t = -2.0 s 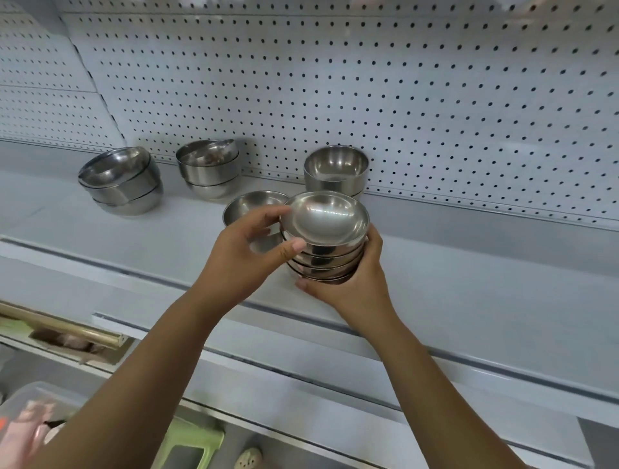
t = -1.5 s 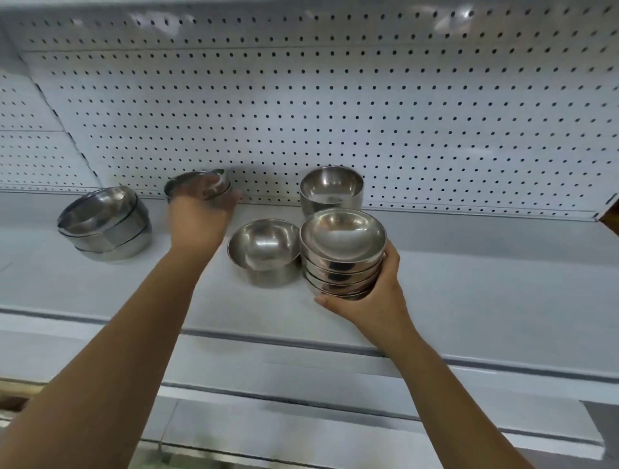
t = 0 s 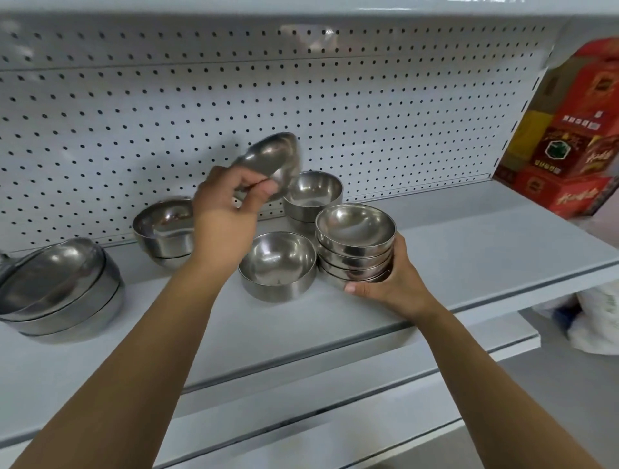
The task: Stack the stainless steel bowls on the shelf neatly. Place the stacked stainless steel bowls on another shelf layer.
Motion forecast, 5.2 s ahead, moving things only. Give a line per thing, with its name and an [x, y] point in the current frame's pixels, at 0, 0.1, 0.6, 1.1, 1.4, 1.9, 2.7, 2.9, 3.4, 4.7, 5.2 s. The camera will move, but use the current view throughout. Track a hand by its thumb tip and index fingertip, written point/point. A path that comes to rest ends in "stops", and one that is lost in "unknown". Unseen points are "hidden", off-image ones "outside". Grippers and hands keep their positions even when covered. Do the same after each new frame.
stack of shallow steel bowls: [355, 248] [355, 247] [355, 259] [355, 259] [356, 259] [401, 266] outside outside outside outside outside
shallow steel bowl: [268, 166] [306, 172] [360, 218] [358, 218] [359, 219] [408, 222] outside outside outside outside outside
left hand: [268, 184]/[266, 184] [301, 191]/[297, 190] [343, 233]/[342, 232] [353, 239]/[338, 209] [349, 241]/[332, 227] [403, 246]/[378, 206] outside outside outside outside outside
right hand: [348, 292]/[374, 230] [347, 290]/[373, 230] [347, 289]/[374, 231] [348, 290]/[375, 232] [346, 289]/[375, 231] [385, 299]/[414, 235] outside outside outside outside outside

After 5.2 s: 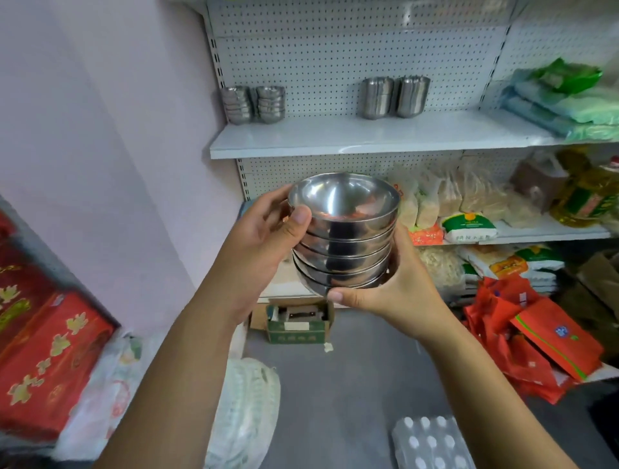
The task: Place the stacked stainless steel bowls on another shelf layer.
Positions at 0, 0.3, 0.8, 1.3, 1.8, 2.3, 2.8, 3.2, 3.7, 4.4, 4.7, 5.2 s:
stack of shallow steel bowls: [343, 259] [334, 224] [332, 167] [328, 142] [321, 130] [318, 130] [315, 124] [314, 122] [311, 117] [311, 111] stops
shallow steel bowl: [344, 204] [329, 167] [331, 115] [327, 96] [318, 92] [316, 97] [313, 93] [313, 91] [310, 88] stops
left hand: [308, 213]/[299, 190] [303, 165]/[296, 156] [315, 114]/[308, 109] [316, 95]/[312, 88] [306, 96]/[305, 87] [305, 105]/[305, 100] [304, 103]/[304, 96] [303, 103]/[303, 98] [300, 100]/[299, 95] [298, 98]/[300, 86] [298, 108]/[294, 95] [296, 136]/[289, 125]
right hand: [333, 297]/[367, 219] [319, 239]/[350, 185] [324, 170]/[344, 132] [321, 139]/[337, 109] [308, 124]/[328, 103] [310, 125]/[324, 104] [309, 122]/[320, 100] [303, 117]/[318, 103] [302, 112]/[319, 97] [310, 115]/[327, 98] [314, 110]/[325, 96] [319, 136]/[327, 120]

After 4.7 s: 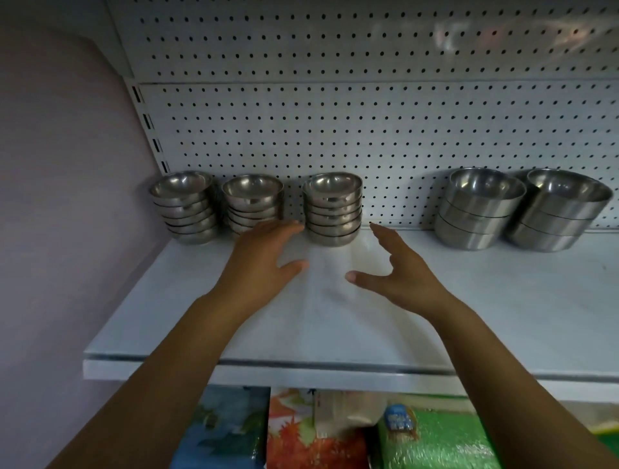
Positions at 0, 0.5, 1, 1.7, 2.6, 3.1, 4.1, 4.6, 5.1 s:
left hand: [305, 262]/[299, 226] [291, 415]/[273, 353] outside unknown
right hand: [346, 275]/[372, 222] [365, 412]/[386, 336] outside unknown

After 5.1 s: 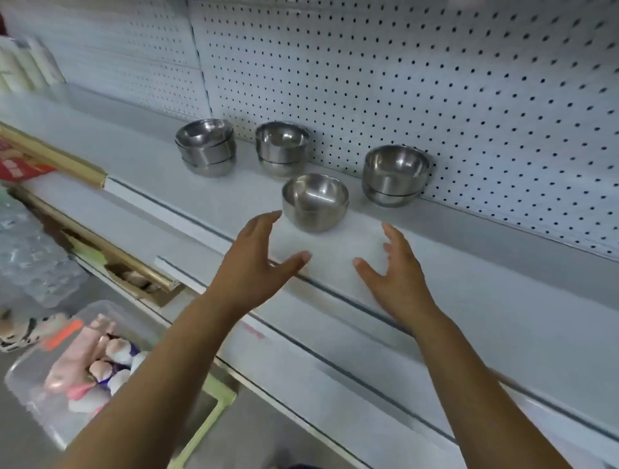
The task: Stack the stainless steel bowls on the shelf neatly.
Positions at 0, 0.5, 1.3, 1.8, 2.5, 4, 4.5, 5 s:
deep steel bowl: [315, 201] [315, 201] [316, 198] [318, 198] [318, 214] [316, 210] [315, 211] [318, 215]
deep steel bowl: [397, 169] [397, 169] [395, 168] [342, 154] [327, 183] [326, 185] [325, 191] [324, 197]
deep steel bowl: [283, 142] [283, 142] [283, 142] [283, 142] [283, 142] [283, 134] [325, 142] [328, 162]
left hand: [308, 252]/[281, 208] [315, 219]/[293, 184] [314, 217]/[292, 184] [310, 214]/[291, 183] [303, 207]/[296, 190] [281, 145]/[272, 144] [298, 154]/[296, 145] [306, 173]/[305, 157]
right hand: [356, 259]/[382, 224] [367, 251]/[397, 225] [375, 177]/[397, 178] [337, 171]/[350, 162] [318, 200]/[358, 175] [305, 204]/[364, 165] [303, 200]/[368, 163] [305, 203]/[358, 171]

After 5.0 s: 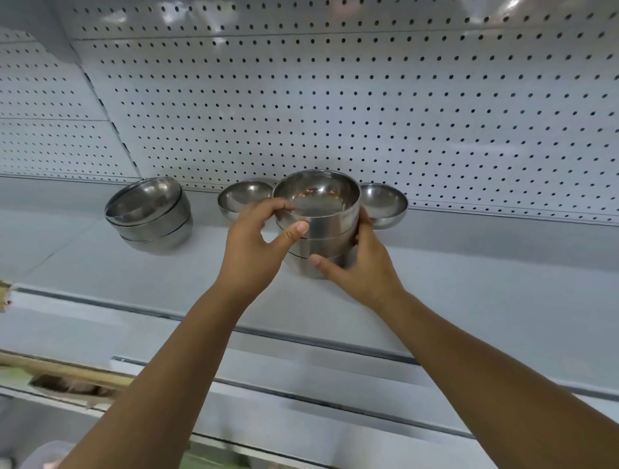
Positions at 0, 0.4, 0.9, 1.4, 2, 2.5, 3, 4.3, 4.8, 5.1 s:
deep steel bowl: [318, 262] [318, 261] [277, 260] stops
deep steel bowl: [318, 240] [319, 241] [277, 240] stops
deep steel bowl: [317, 202] [316, 204] [271, 205] stops
shallow steel bowl: [143, 200] [143, 200] [143, 200] [142, 199] [147, 189] [174, 257] [188, 265] stops
deep steel bowl: [151, 219] [151, 219] [151, 219] [151, 219] [151, 219] [151, 219] [151, 219] [141, 202] [173, 154] [239, 144]
left hand: [303, 223]/[295, 204] [238, 222]/[230, 213] [155, 230]/[121, 218] [143, 208]/[136, 216] [143, 195]/[146, 200] [183, 276]/[179, 274] [206, 292]/[187, 279] [158, 220]/[129, 215] [177, 187]/[154, 179] [227, 172]/[206, 166]
right hand: [308, 257]/[350, 202] [304, 270]/[347, 203] [265, 271]/[303, 208] [266, 270]/[300, 209] stops

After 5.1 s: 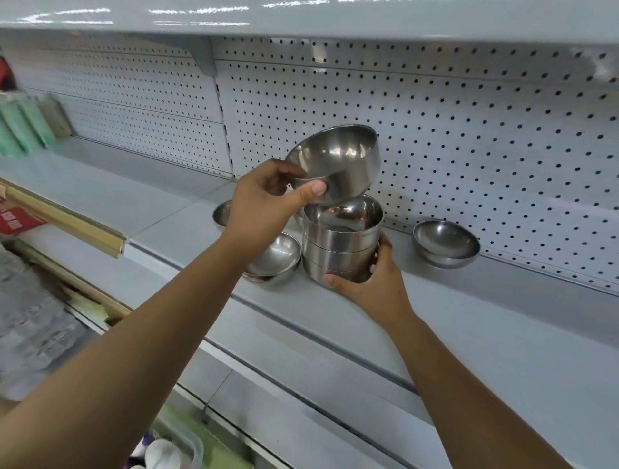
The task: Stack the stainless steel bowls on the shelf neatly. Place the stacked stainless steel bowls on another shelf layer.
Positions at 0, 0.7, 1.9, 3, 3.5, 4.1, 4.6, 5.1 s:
deep steel bowl: [338, 274] [338, 276] [379, 328] hidden hidden hidden hidden hidden
deep steel bowl: [340, 256] [340, 257] [382, 306] hidden hidden hidden hidden hidden
deep steel bowl: [342, 222] [343, 235] [386, 281] hidden hidden hidden hidden hidden
deep steel bowl: [334, 164] [351, 202] [406, 250] hidden hidden hidden hidden hidden
left hand: [318, 186]/[300, 178] [337, 214]/[315, 182] [347, 229]/[346, 227] unknown
right hand: [325, 279]/[367, 226] [325, 279]/[371, 225] [365, 334]/[425, 257] unknown

